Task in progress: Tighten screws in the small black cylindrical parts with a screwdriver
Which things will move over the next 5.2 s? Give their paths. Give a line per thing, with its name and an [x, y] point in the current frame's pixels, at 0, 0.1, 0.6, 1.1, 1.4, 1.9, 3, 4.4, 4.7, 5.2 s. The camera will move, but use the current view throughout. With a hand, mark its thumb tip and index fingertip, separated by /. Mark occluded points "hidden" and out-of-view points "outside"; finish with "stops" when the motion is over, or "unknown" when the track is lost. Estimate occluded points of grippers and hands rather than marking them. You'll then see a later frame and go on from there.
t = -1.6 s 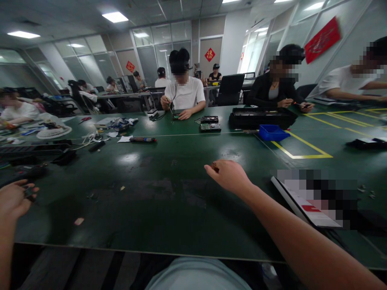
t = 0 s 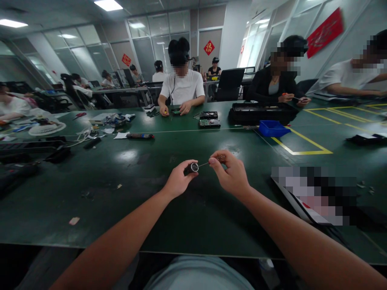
left hand: [197, 173]/[198, 162] [197, 173]/[198, 162] [198, 175]/[200, 164] [196, 174]/[198, 162] [199, 175]/[201, 165] [199, 176]/[202, 170] [197, 174]/[199, 162] [195, 172]/[195, 161] stops
right hand: [211, 159]/[211, 159] [210, 159]/[210, 160] [209, 159]/[210, 160] [208, 166]/[206, 163] [208, 163]/[209, 164] [206, 166]/[205, 165] [219, 148]/[217, 153] [209, 161]/[205, 164] [215, 151]/[211, 155] [219, 149]/[215, 152]

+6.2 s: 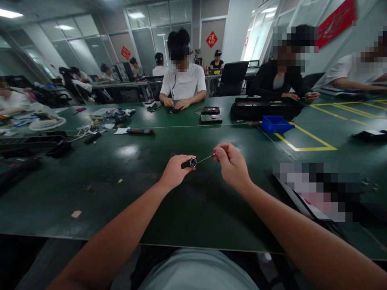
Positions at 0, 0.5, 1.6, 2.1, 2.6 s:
black cylinder with silver rim: [190, 164] [190, 164] [183, 156] [190, 176] [185, 169]
left hand: [194, 168]/[196, 157] [194, 168]/[196, 158] [188, 157]/[188, 151] [195, 181]/[196, 177] [194, 174]/[191, 171]

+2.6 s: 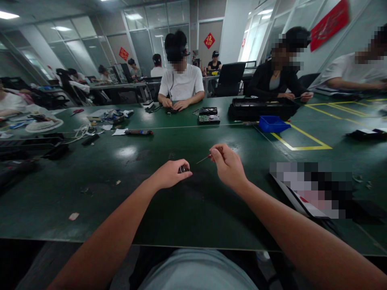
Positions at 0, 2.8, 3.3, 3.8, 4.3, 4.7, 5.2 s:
black cylinder with silver rim: hidden hidden [23, 186] [32, 179] [105, 156] [175, 161] [192, 166]

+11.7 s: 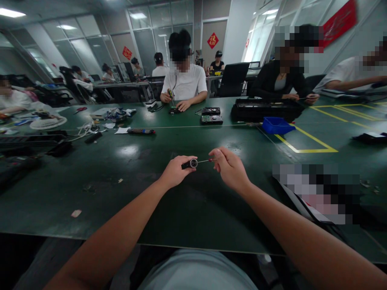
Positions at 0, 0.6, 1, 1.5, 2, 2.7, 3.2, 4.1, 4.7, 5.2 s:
black cylinder with silver rim: [190, 164] [189, 162] [190, 161] [190, 162] [189, 161] [189, 161] [189, 163] [189, 163] [181, 157] [184, 169]
left hand: [195, 170]/[197, 159] [194, 168]/[196, 156] [195, 166]/[197, 155] [193, 166]/[196, 156] [192, 167]/[196, 156] [192, 167]/[195, 156] [193, 167]/[196, 157] [193, 169]/[196, 158] [181, 151]/[183, 149] [192, 173]/[193, 173]
right hand: [216, 151]/[209, 156] [216, 152]/[214, 149] [218, 147]/[213, 152] [221, 146]/[217, 150] [212, 152]/[210, 155] stops

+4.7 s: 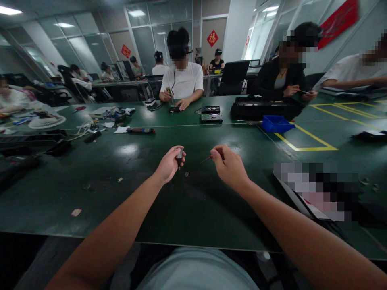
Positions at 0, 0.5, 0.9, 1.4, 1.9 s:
black cylinder with silver rim: [180, 155] [184, 168] [183, 170] [180, 160] [166, 154]
left hand: [180, 149]/[183, 148] [191, 172]/[193, 171] [188, 176]/[190, 174] [187, 162]/[191, 160] [171, 145]/[172, 146]

